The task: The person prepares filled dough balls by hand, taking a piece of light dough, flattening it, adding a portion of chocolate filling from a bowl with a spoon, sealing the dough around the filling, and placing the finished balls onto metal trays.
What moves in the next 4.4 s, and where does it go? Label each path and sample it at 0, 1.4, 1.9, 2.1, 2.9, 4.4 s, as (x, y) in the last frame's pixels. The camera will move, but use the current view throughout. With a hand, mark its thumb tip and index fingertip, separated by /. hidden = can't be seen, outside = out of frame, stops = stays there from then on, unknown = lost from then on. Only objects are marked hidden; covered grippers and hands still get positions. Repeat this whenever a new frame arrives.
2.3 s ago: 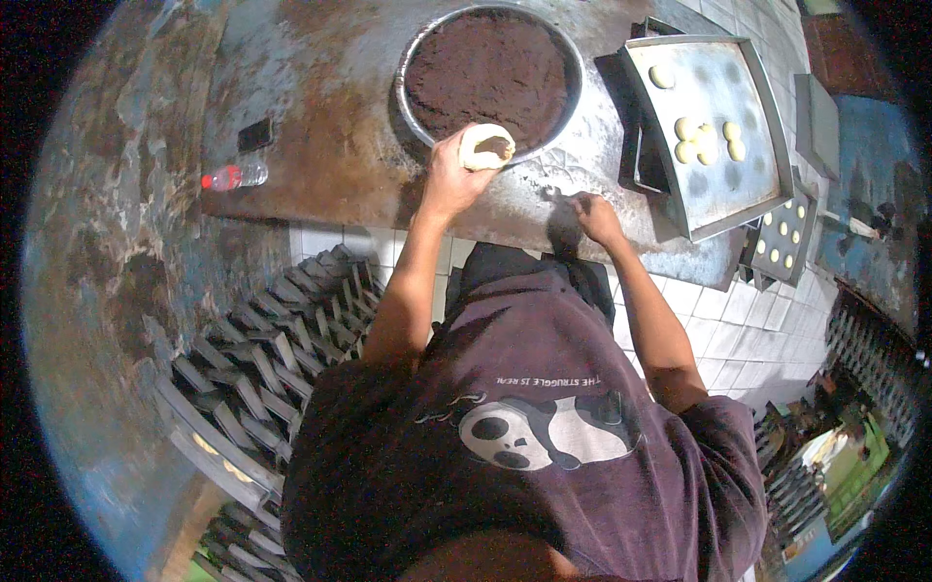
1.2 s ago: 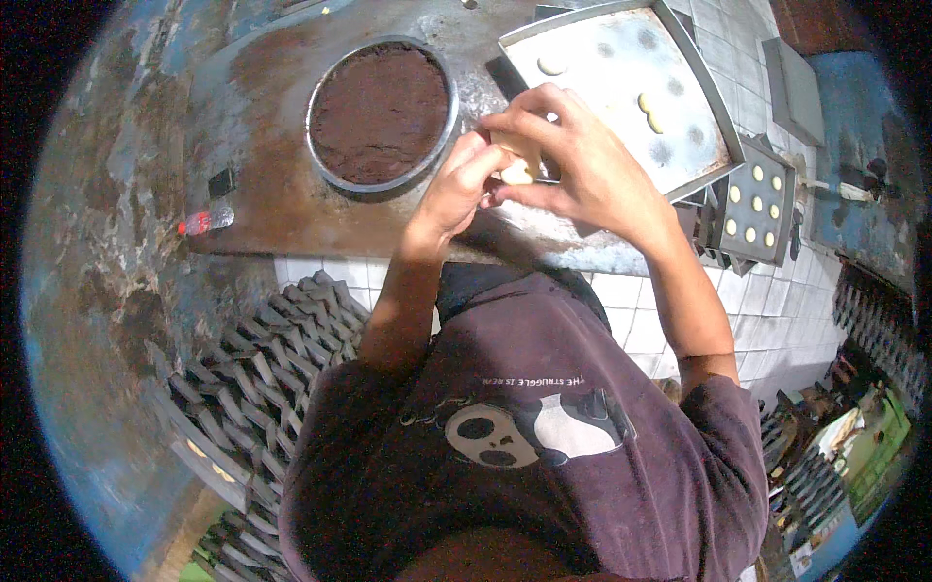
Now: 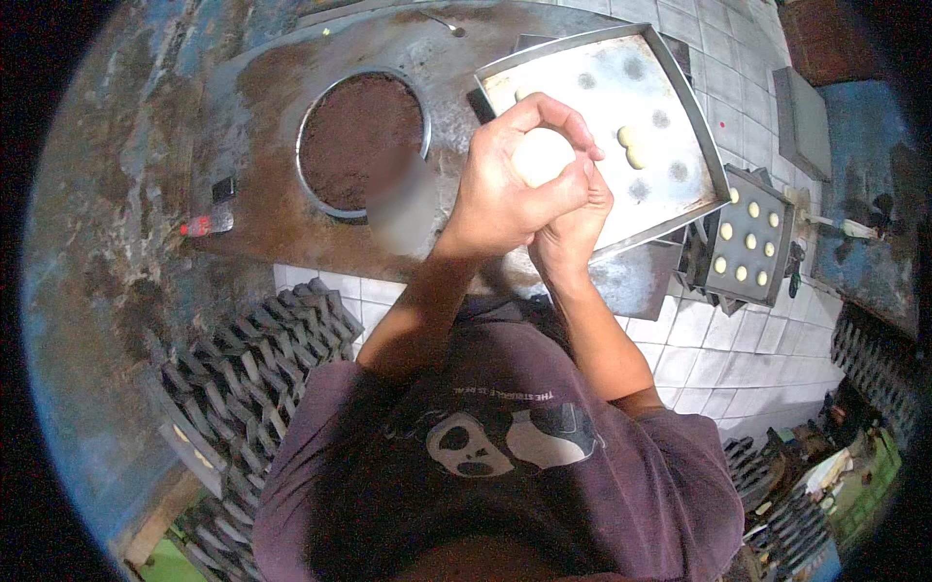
metal spoon: (457, 235) (457, 235) (457, 235) (457, 235) (457, 235) (387, 189)
light dough ball: (542, 156) hidden hidden (581, 82) stops
light dough ball: (638, 156) (638, 156) (638, 156) (638, 156) (539, 166) (325, 246)
left hand: (584, 172)/(577, 141) (540, 143)/(526, 95) (520, 189)/(512, 148) (518, 195)/(508, 153) (512, 128)/(537, 152) (337, 252)/(334, 243)
right hand: (540, 164)/(536, 157) (566, 94)/(579, 64) (557, 90)/(573, 65) (600, 65)/(610, 58) (527, 173)/(535, 168) (397, 197)/(388, 187)

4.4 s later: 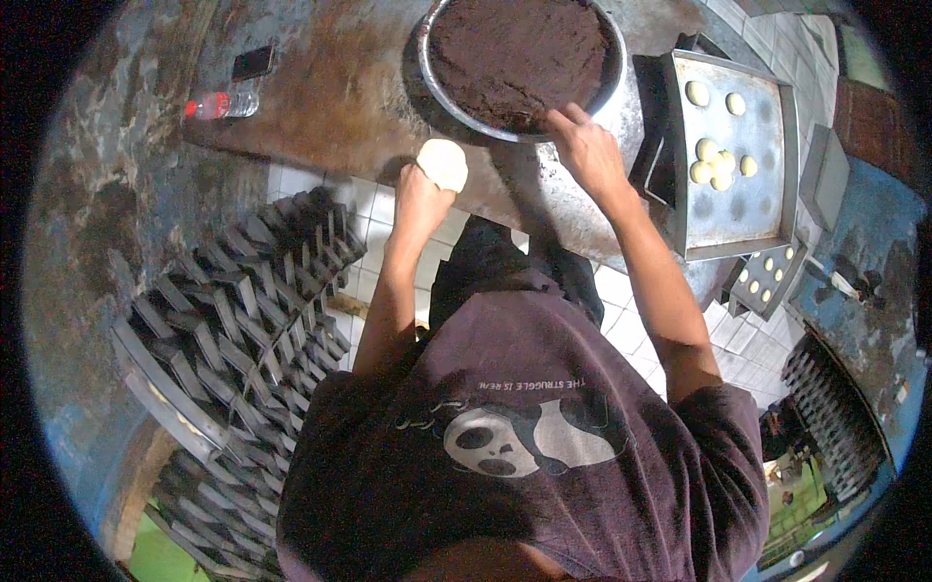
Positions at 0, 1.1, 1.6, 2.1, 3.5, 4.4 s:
metal spoon: (540, 121) (501, 135) (587, 183) hidden hidden hidden
light dough ball: (441, 164) (481, 135) (533, 148) (712, 231) (798, 232) (837, 230)
left hand: (457, 177)/(451, 163) (522, 139)/(511, 125) (565, 150)/(558, 148) (694, 252)/(698, 217) (792, 223)/(787, 184) (814, 237)/(830, 194)
right hand: (562, 137)/(553, 121) (558, 179)/(521, 136) (593, 195)/(590, 182) (715, 250)/(724, 215) (787, 224)/(779, 198) (787, 258)/(783, 244)

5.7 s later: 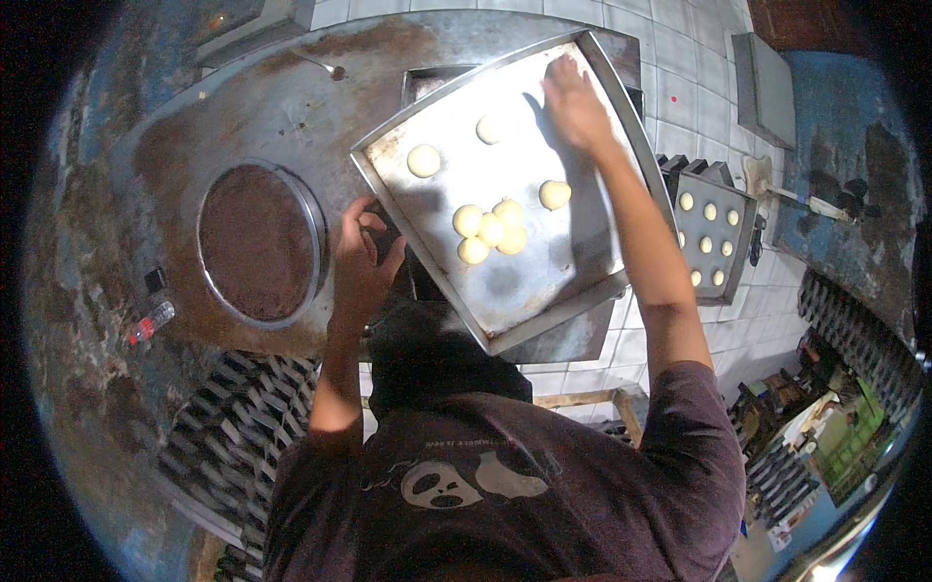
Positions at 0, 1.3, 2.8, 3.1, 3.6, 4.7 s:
metal spoon: hidden hidden (386, 293) (323, 280) (331, 265) (390, 305)
light dough ball: (562, 68) (562, 94) stops
light dough ball: (555, 194) (305, 356) (252, 367) (250, 367) (255, 362) (282, 348)
left hand: (399, 244)/(372, 200) (227, 363)/(261, 369) (260, 372)/(256, 365) (260, 371)/(255, 364) (265, 372)/(260, 363) (288, 377)/(286, 360)
right hand: (540, 86)/(558, 60) (255, 369)/(270, 362) (388, 309)/(377, 300) (323, 303)/(311, 294) (324, 284)/(317, 270) (306, 386)/(298, 349)

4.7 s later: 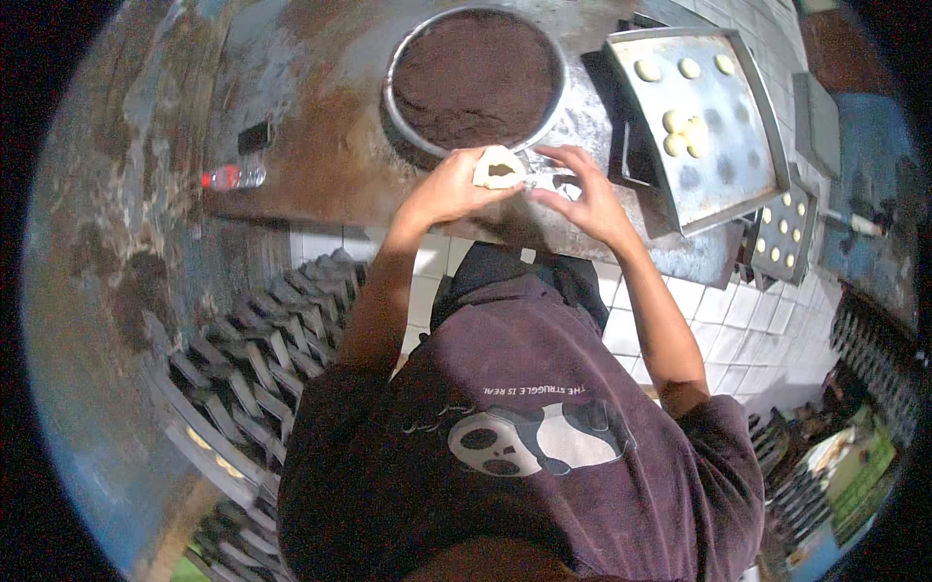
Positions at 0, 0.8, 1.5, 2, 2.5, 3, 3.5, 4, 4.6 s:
light dough ball: (498, 169) (559, 157) (564, 120) (677, 137) (733, 124) (763, 125) (748, 108) (735, 94) (743, 111)
left hand: (514, 190)/(510, 176) (543, 143)/(560, 142) (533, 95)/(550, 82) (699, 160)/(692, 121) (733, 146)/(735, 90) (741, 148)/(744, 96) (626, 171)/(612, 120) (639, 178)/(625, 136) (670, 207)/(671, 154)
right hand: (535, 205)/(541, 161) (549, 183)/(555, 123) (563, 136)/(569, 101) (631, 132)/(639, 98) (706, 179)/(704, 168) (758, 131)/(759, 122) (730, 109)/(737, 99) (729, 111)/(731, 99) (694, 169)/(687, 165)

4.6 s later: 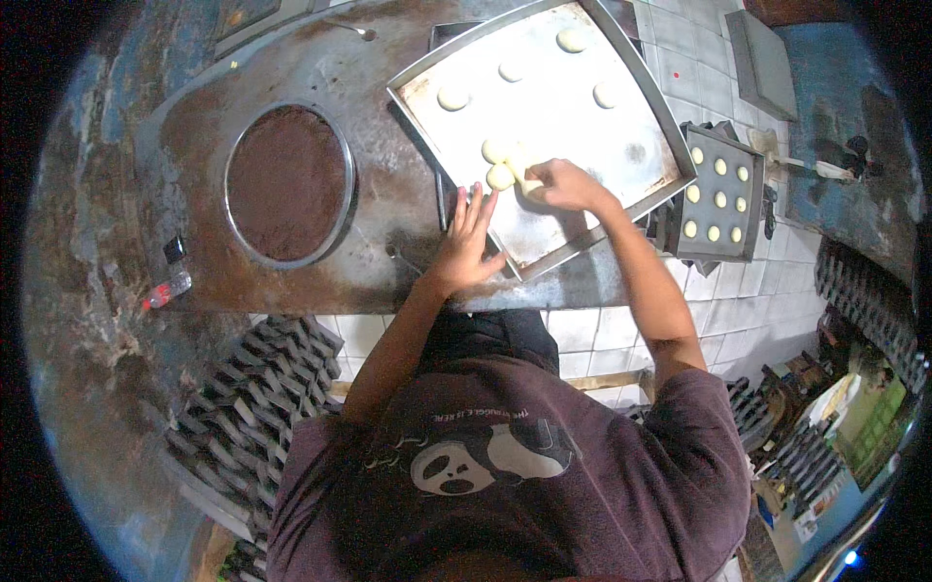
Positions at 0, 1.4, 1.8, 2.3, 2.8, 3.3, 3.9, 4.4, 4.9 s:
metal spoon: (405, 262) (401, 246) (299, 261) (291, 251) (244, 300) (247, 298) (379, 270) (390, 283) (390, 283)
light dough ball: (532, 188) (300, 284) (265, 307) (267, 301) (254, 291) (250, 291) (265, 287) (265, 315) (254, 314)
left hand: (506, 251)/(494, 192) (307, 291)/(295, 271) (275, 307)/(270, 294) (281, 302)/(272, 289) (271, 297)/(255, 281) (268, 300)/(255, 280) (279, 296)/(276, 280) (278, 337)/(280, 303) (248, 309)/(260, 288)
right hand: (539, 193)/(535, 187) (405, 239)/(426, 239) (320, 264)/(318, 256) (312, 253)/(307, 242) (263, 301)/(262, 292) (279, 310)/(254, 300) (369, 282)/(377, 264) (267, 329)/(267, 302) (248, 346)/(242, 316)

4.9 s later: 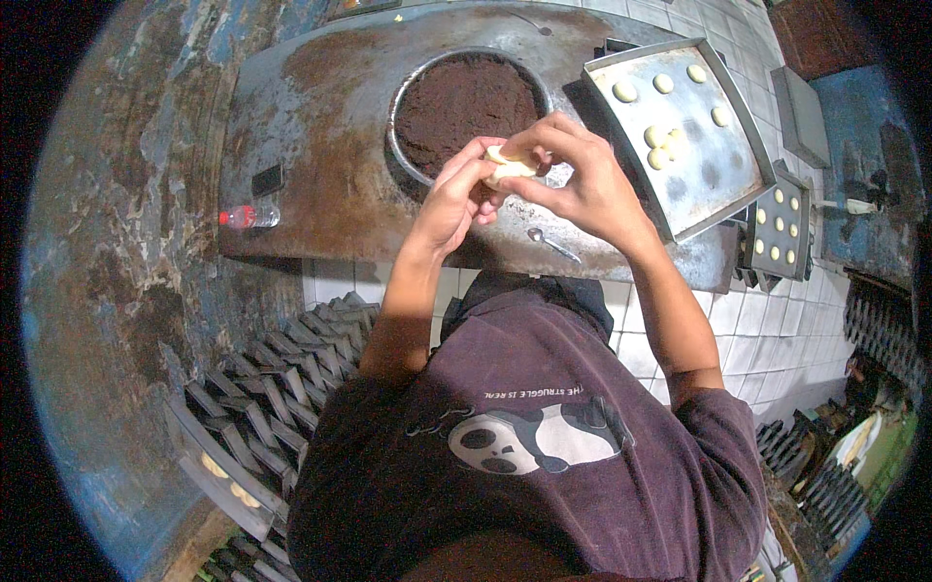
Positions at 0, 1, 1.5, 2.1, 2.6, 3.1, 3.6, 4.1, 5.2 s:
metal spoon: (552, 243) (552, 243) (552, 243) (552, 243) (552, 243) (552, 243) (552, 243) hidden (548, 207)
light dough ball: (510, 166) (552, 136) (684, 174) (730, 164) (733, 162) stops
light dough ball: (676, 137) (676, 137) (676, 137) (676, 137) (676, 137) (676, 137) (671, 147) (685, 136) (477, 184)
left hand: (496, 163)/(510, 152) (593, 131)/(582, 110) (742, 184)/(730, 103) (732, 174)/(741, 136) (661, 165)/(657, 115) (668, 185)/(674, 153) (664, 164)/(660, 150) (664, 111)/(676, 136) (500, 199)/(489, 178)
right hand: (513, 183)/(517, 151) (556, 161)/(559, 132) (693, 162)/(680, 137) (741, 162)/(742, 150) (712, 159)/(736, 151) (726, 148)/(728, 139) (680, 156)/(673, 151) (681, 152)/(680, 144) (550, 207)/(560, 207)

